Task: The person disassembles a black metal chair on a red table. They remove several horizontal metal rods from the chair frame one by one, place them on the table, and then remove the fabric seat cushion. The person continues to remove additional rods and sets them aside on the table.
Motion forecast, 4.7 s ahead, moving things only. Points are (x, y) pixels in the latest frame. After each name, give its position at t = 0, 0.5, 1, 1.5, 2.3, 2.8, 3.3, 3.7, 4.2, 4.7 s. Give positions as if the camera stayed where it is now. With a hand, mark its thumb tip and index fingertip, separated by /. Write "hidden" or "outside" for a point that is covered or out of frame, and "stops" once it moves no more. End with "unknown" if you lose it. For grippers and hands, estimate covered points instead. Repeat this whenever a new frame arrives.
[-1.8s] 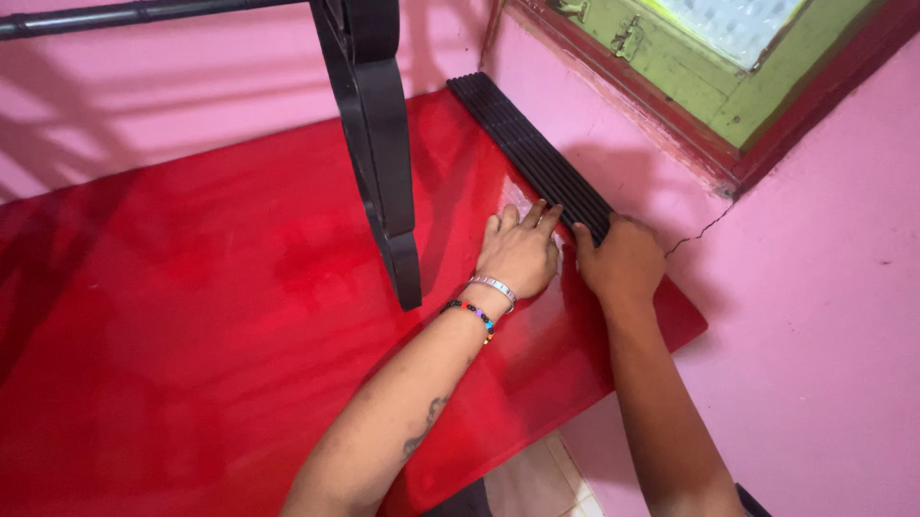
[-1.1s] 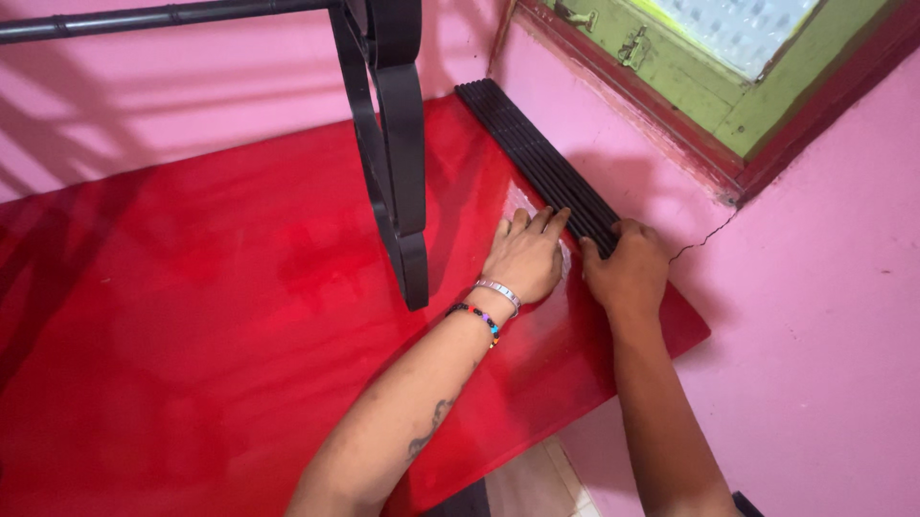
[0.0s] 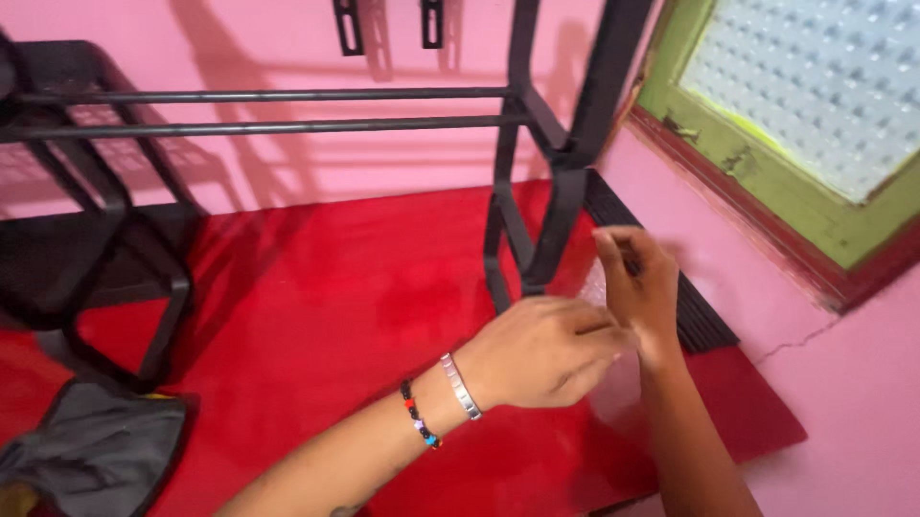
left hand: (597, 361)/(623, 340) (525, 135)/(525, 97) (527, 141)/(533, 127) (528, 142)/(536, 132) (532, 150)/(530, 128) (517, 141)/(529, 127) (533, 140)/(528, 130) (527, 139)/(525, 127) (540, 138)/(532, 123) (519, 139)/(531, 107)
right hand: (604, 238)/(604, 237) (545, 151)/(566, 107) (566, 143)/(565, 117) (565, 143)/(575, 119) (585, 151)/(562, 118) (564, 167)/(555, 126) (565, 164)/(555, 119) (571, 162)/(561, 123) (568, 163)/(563, 119) (587, 167)/(581, 138)

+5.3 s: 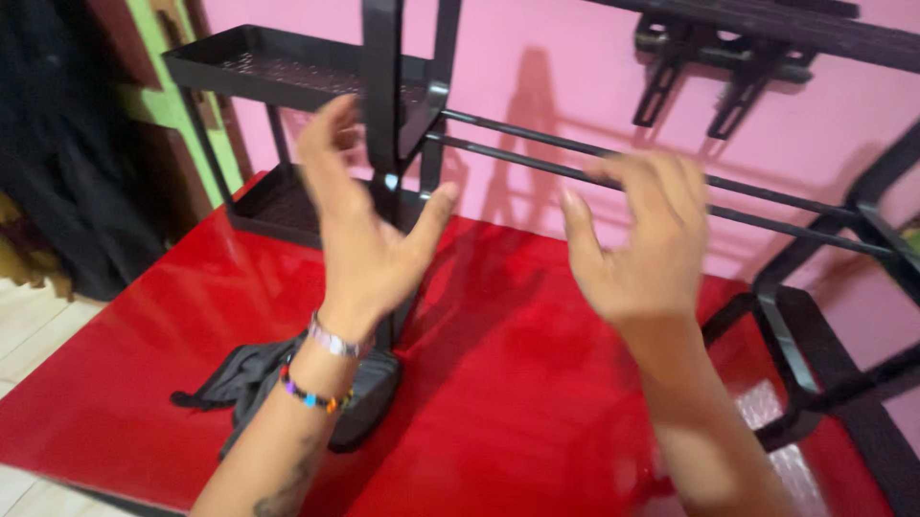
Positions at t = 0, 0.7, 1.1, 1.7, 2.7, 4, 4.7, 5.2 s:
thin black metal rod: (647, 194) (601, 197) (603, 200) (644, 205) (596, 199) (611, 203) (606, 201) (594, 210)
left hand: (447, 189)/(352, 110) (405, 173)/(406, 161) (400, 171)/(402, 156) (426, 167)/(332, 122) (868, 268)/(907, 245) (894, 260)/(870, 260) (871, 257)/(871, 247) (853, 255)/(855, 244)
right hand: (575, 197)/(600, 181) (429, 149)/(442, 137) (437, 155)/(437, 143) (474, 205)/(489, 148) outside outside outside outside

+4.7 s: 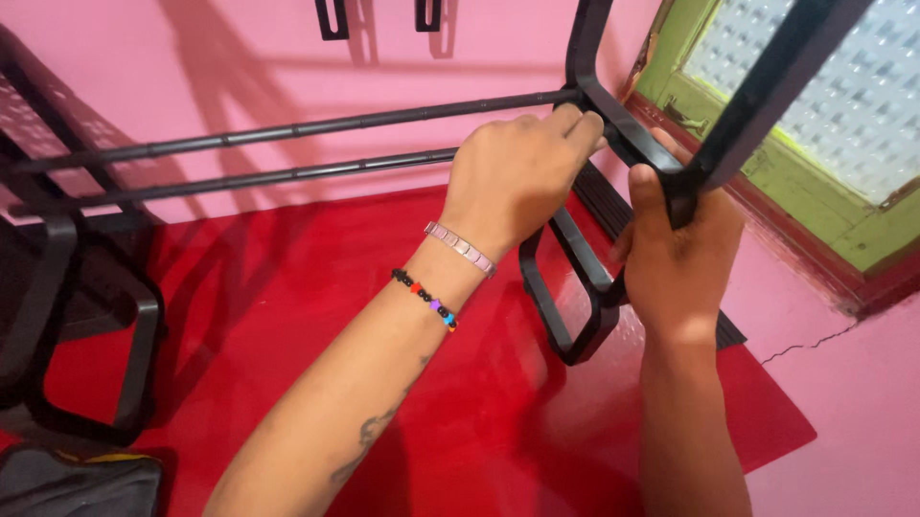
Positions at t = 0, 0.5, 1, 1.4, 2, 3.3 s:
thin black metal rod: (309, 172) (299, 188) (300, 246) (367, 313) (449, 432) (609, 328)
left hand: (585, 145)/(583, 133) (570, 148)/(570, 134) (524, 246)/(541, 213) (550, 345)/(566, 308) (616, 474)/(644, 434) (614, 364)/(614, 352)
right hand: (641, 167)/(648, 139) (627, 159)/(628, 136) (602, 142)/(610, 135) (646, 303)/(642, 295) (691, 461)/(683, 429) (611, 434)/(620, 413)

